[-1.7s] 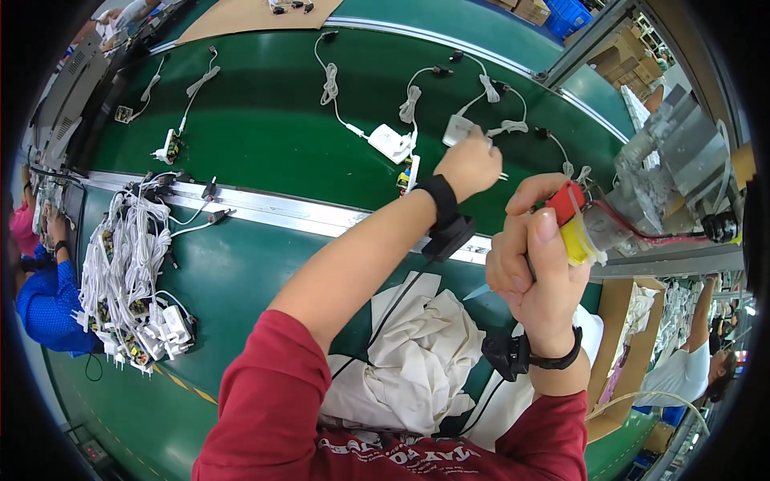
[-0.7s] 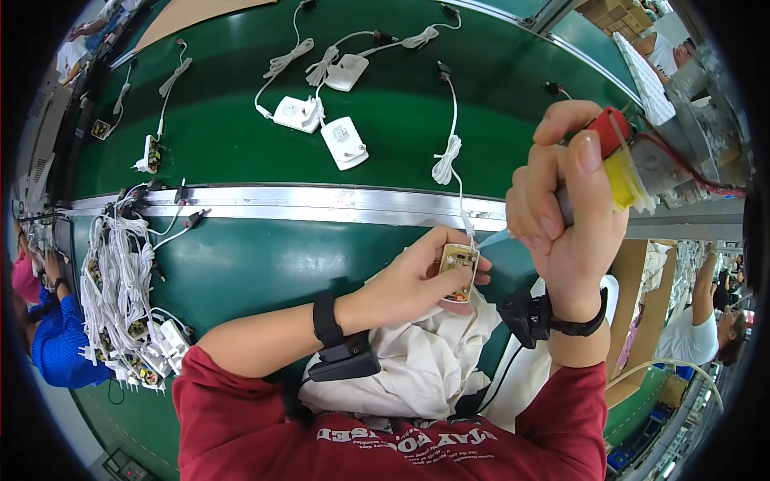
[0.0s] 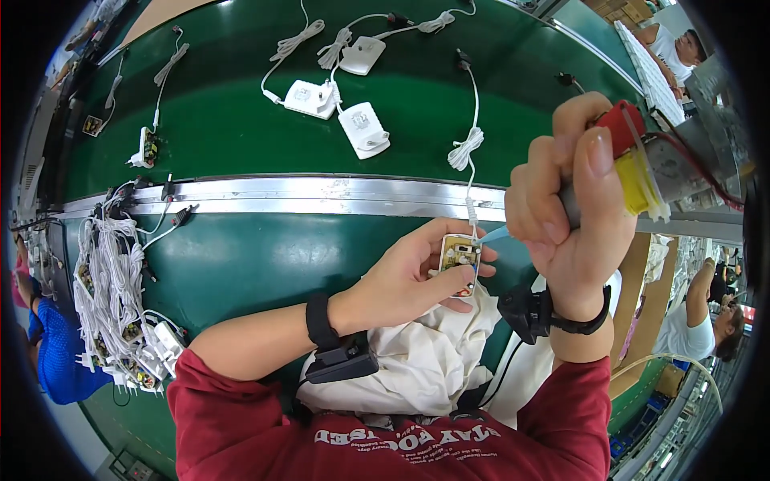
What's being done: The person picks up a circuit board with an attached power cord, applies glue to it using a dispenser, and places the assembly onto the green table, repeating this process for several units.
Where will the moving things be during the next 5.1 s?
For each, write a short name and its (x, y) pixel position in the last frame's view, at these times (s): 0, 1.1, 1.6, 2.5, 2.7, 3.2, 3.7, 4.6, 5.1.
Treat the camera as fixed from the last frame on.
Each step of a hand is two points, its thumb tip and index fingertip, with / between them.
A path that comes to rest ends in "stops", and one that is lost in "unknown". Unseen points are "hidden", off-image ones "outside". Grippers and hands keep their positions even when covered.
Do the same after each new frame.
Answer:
glue dispenser with blue nozzle: (632, 178) (400, 180) (294, 170) (76, 369) hidden hidden hidden hidden hidden
open white adapter with circuit board and cord: (460, 263) (326, 240) (277, 242) hidden hidden hidden hidden hidden hidden
left hand: (470, 272)/(484, 236) (354, 227)/(389, 207) (317, 225)/(359, 208) (227, 333)/(238, 311) (217, 358)/(239, 353) (197, 351)/(196, 336) (225, 161)/(224, 115) outside (520, 39)/(479, 19)
right hand: (602, 110)/(560, 139) (316, 111)/(359, 145) (226, 132)/(286, 128) (40, 291)/(86, 240) unknown

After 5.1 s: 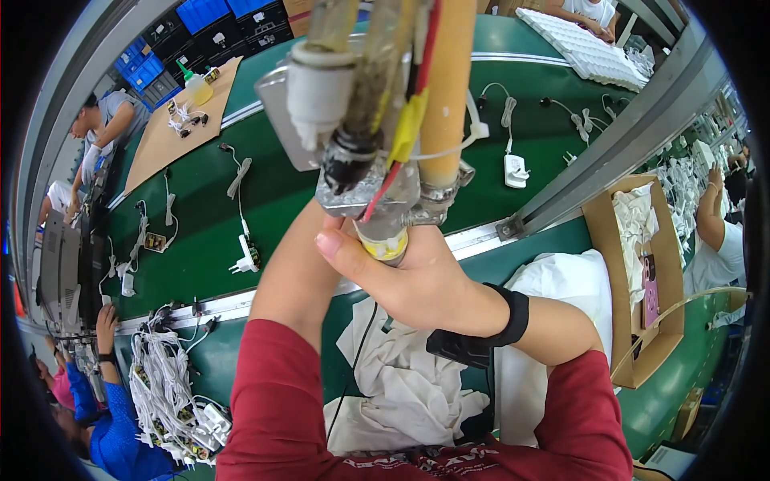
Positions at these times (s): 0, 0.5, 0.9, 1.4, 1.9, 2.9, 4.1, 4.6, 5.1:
glue dispenser with blue nozzle: (383, 210) (363, 219) (373, 215) (235, 416) outside (294, 376) (354, 234) (345, 244) (347, 253)
open white adapter with circuit board and cord: (248, 254) (248, 254) (248, 254) (248, 254) (248, 254) (252, 336) (373, 287) stops
bunch of white adapters with cords: hidden hidden hidden (156, 346) outside hidden hidden hidden hidden
left hand: (436, 143)/(414, 137) (433, 85)/(425, 106) (454, 130)/(441, 125) (99, 308)/(113, 280) unknown
right hand: (328, 246)/(320, 221) (309, 258)/(296, 232) (313, 249)/(316, 235) (206, 386)/(217, 378) outside/(206, 479) (266, 363)/(274, 361) (342, 220)/(347, 232) (336, 231)/(339, 239) (340, 241)/(342, 251)

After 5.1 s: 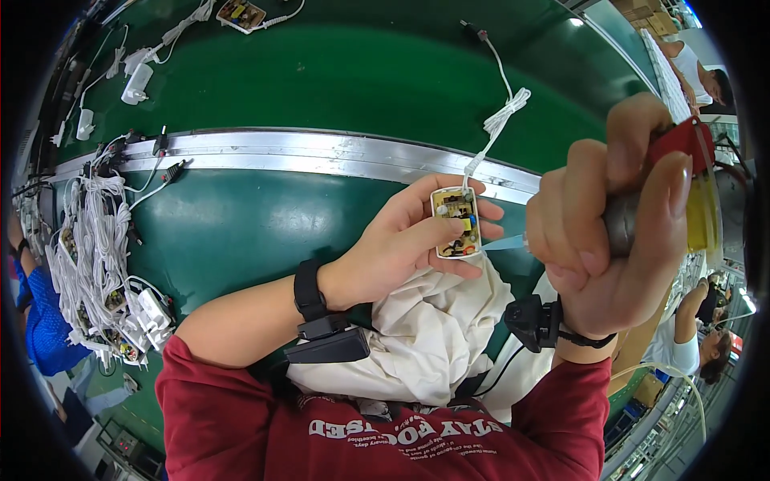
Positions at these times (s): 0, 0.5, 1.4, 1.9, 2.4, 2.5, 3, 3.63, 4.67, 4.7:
glue dispenser with blue nozzle: (695, 210) (670, 241) hidden hidden hidden hidden hidden hidden (701, 373) (703, 373)
open white adapter with circuit board and cord: (456, 222) (468, 229) (485, 125) (491, 27) stops
open white adapter with circuit board and cord: (241, 14) (241, 14) (241, 14) outside (419, 40) (469, 207) (478, 290) (452, 257) (451, 264) (451, 263)
left hand: (459, 219)/(480, 189) (448, 211)/(485, 196) (609, 150)/(616, 102) outside outside/(476, 28) (576, 222)/(531, 163) (507, 321)/(528, 259) (467, 275)/(486, 229) (427, 262)/(469, 234) (426, 262)/(468, 234)
right hand: (680, 137)/(607, 150) (686, 196)/(588, 180) unknown

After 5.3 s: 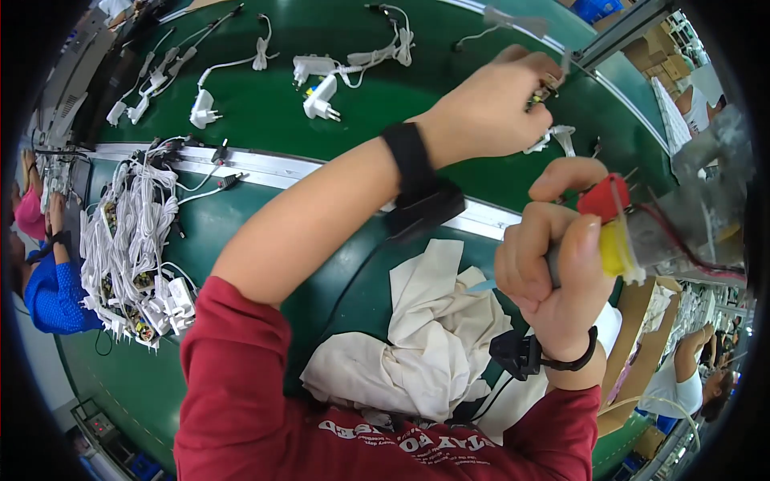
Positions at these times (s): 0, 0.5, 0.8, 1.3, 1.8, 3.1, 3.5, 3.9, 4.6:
glue dispenser with blue nozzle: (620, 244) (678, 263) (677, 236) (673, 200) (614, 164) (555, 162) (519, 146) (547, 146) (574, 158)
open white adapter with circuit board and cord: (541, 94) (533, 139) (533, 139) (533, 139) (533, 139) (533, 139) (533, 139) hidden hidden
open white adapter with circuit board and cord: (320, 97) (368, 82) (398, 75) (483, 261) hidden (460, 233) (436, 235) (521, 90) hidden
open white adapter with circuit board and cord: (313, 66) (313, 66) (313, 66) (313, 66) (313, 66) (313, 66) (313, 66) (313, 66) (400, 49)
left hand: (544, 118)/(551, 92) (407, 74)/(390, 59) (418, 78)/(387, 63) (513, 259)/(514, 235) unknown
right hand: (605, 217)/(541, 185) (666, 240)/(613, 204) unknown

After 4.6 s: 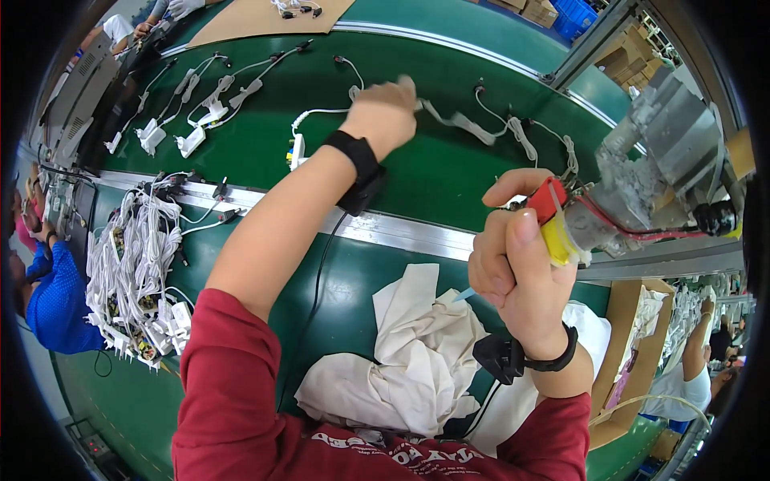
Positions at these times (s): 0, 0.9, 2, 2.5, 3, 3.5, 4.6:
glue dispenser with blue nozzle: (565, 234) (561, 184) (493, 175) (481, 193) (485, 166) (489, 167) (458, 133)
open white adapter with circuit board and cord: (403, 101) (447, 283) (416, 258) (429, 266) (427, 260) hidden (449, 185)
open white adapter with circuit board and cord: (296, 152) (296, 152) (296, 152) (296, 152) (296, 152) (296, 152) (378, 285)
left hand: (409, 114)/(404, 101) (450, 287)/(465, 255) (409, 248)/(425, 231) (403, 233)/(434, 234) (403, 224)/(433, 222) (425, 157)/(417, 127) (382, 283)/(401, 258)
right hand: (528, 203)/(495, 194) (536, 148)/(512, 171) (481, 144)/(446, 163) (459, 160)/(442, 181) (452, 128)/(426, 137) (439, 127)/(417, 137) (414, 98)/(397, 120)

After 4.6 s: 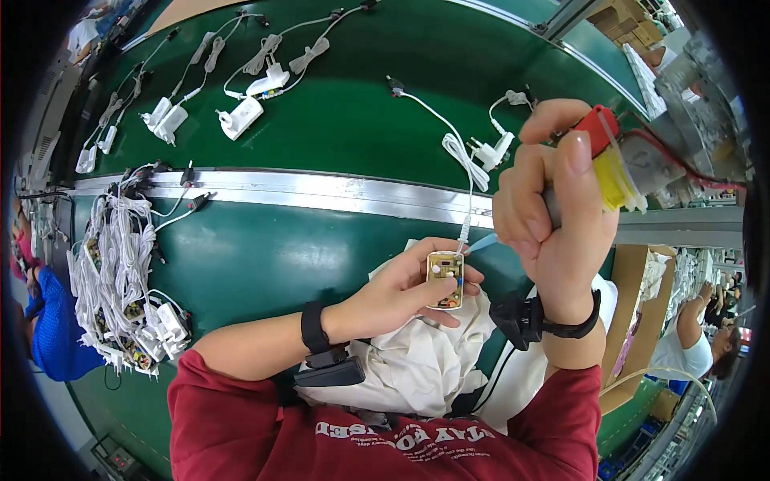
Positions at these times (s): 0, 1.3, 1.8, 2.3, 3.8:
glue dispenser with blue nozzle: (614, 174) (439, 228) (309, 266) (305, 267) (698, 379)
open white adapter with circuit board and cord: (445, 280) (353, 263) (323, 268) (317, 267) hidden
open white adapter with circuit board and cord: (268, 82) (268, 82) (268, 82) (268, 82) outside
left hand: (457, 282)/(467, 250) (369, 261)/(390, 231) (333, 260)/(361, 232) (326, 257)/(360, 231) outside
right hand: (579, 125)/(528, 128) (413, 169)/(392, 190) (292, 235)/(308, 219) (301, 236)/(296, 215) (693, 391)/(631, 328)

